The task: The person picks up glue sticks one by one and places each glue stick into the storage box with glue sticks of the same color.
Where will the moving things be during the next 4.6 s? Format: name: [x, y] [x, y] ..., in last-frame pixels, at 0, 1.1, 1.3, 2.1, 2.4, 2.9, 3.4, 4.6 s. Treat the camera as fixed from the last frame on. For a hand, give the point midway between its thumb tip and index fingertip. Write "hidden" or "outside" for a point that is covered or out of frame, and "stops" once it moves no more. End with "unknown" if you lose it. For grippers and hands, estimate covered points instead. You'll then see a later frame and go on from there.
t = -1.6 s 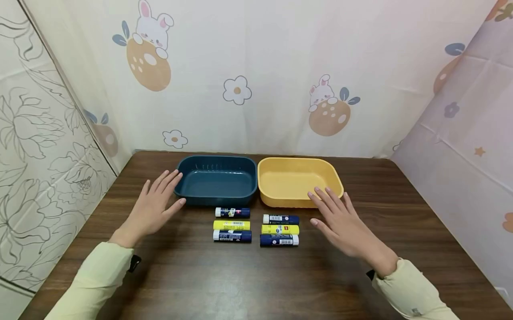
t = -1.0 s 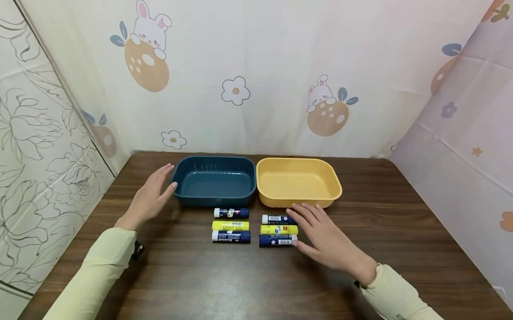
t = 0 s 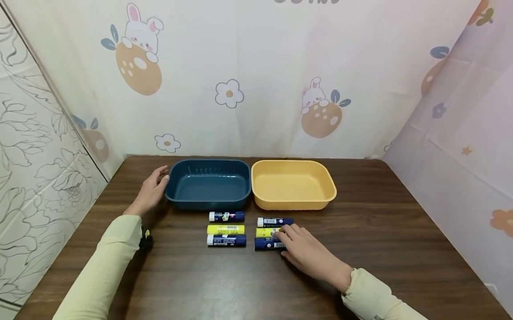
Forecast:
dark blue glue stick: [271, 244] [270, 243] [270, 244] [268, 242] [267, 237] [261, 220] [249, 206] [221, 174]
right hand: [284, 246] [282, 248] [281, 248] [281, 244] [281, 238] [275, 222] [262, 208] [234, 175]

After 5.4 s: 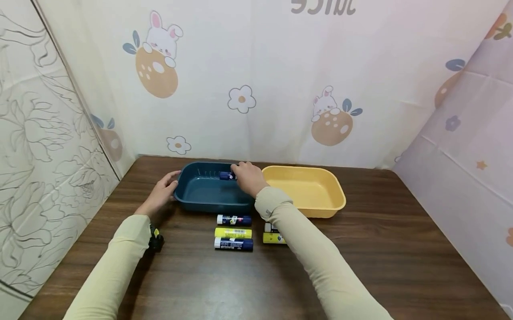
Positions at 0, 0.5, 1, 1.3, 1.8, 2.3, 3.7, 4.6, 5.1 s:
yellow glue stick: [275, 238] [275, 238] [275, 238] [275, 238] [275, 238] [275, 238] [275, 238] [279, 239] [289, 231]
right hand: [241, 175] [240, 179] [241, 180] [241, 180] [247, 173] [257, 189] [284, 240] [287, 240] [298, 233]

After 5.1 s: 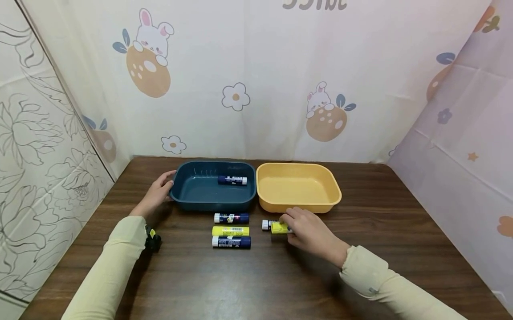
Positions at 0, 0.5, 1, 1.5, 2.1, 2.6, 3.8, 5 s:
yellow glue stick: [282, 228] [290, 203] [293, 184] [296, 177] [300, 179] [300, 183] [306, 182] [306, 182]
right hand: [294, 229] [302, 205] [304, 185] [307, 178] [311, 180] [310, 185] [305, 189] [287, 227]

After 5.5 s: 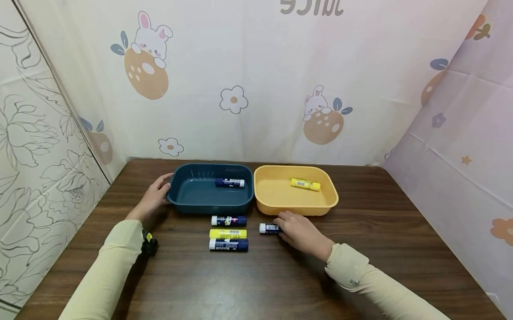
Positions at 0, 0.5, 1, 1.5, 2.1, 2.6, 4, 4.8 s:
dark blue glue stick: [273, 228] [272, 226] [270, 216] [258, 197] [241, 187] [227, 184] [223, 189] [226, 191]
right hand: [284, 229] [284, 228] [283, 219] [270, 199] [253, 187] [239, 185] stops

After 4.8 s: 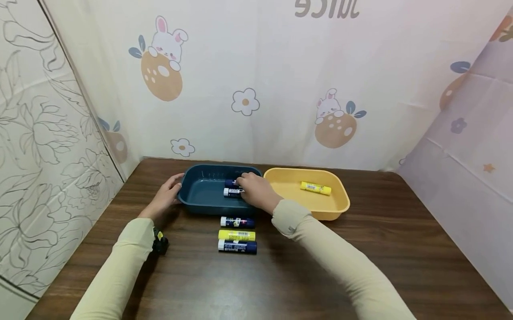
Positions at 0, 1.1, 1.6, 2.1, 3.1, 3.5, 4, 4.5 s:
dark blue glue stick: [237, 247] [237, 247] [232, 246] [233, 247] [232, 224] [229, 207] [227, 193] [229, 194]
right hand: [246, 189] [244, 248] [245, 248] [246, 248] [245, 225] [243, 207] [239, 194] [241, 196]

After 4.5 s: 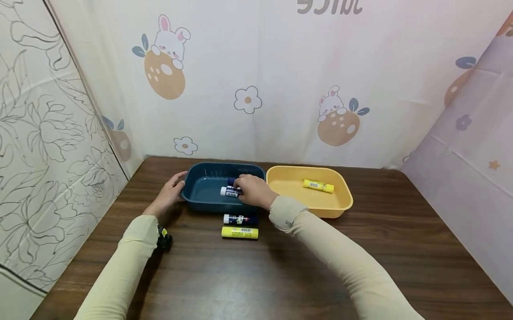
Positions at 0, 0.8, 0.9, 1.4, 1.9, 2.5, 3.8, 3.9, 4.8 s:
dark blue glue stick: [232, 192] [237, 198] stops
yellow glue stick: [240, 233] [240, 233] [240, 233] [240, 233] [240, 233] [240, 233] [233, 229] [234, 227] [269, 204]
right hand: [244, 193] [248, 199] [249, 199] [247, 198] [244, 198] [243, 233] [246, 231] [247, 230] [284, 206]

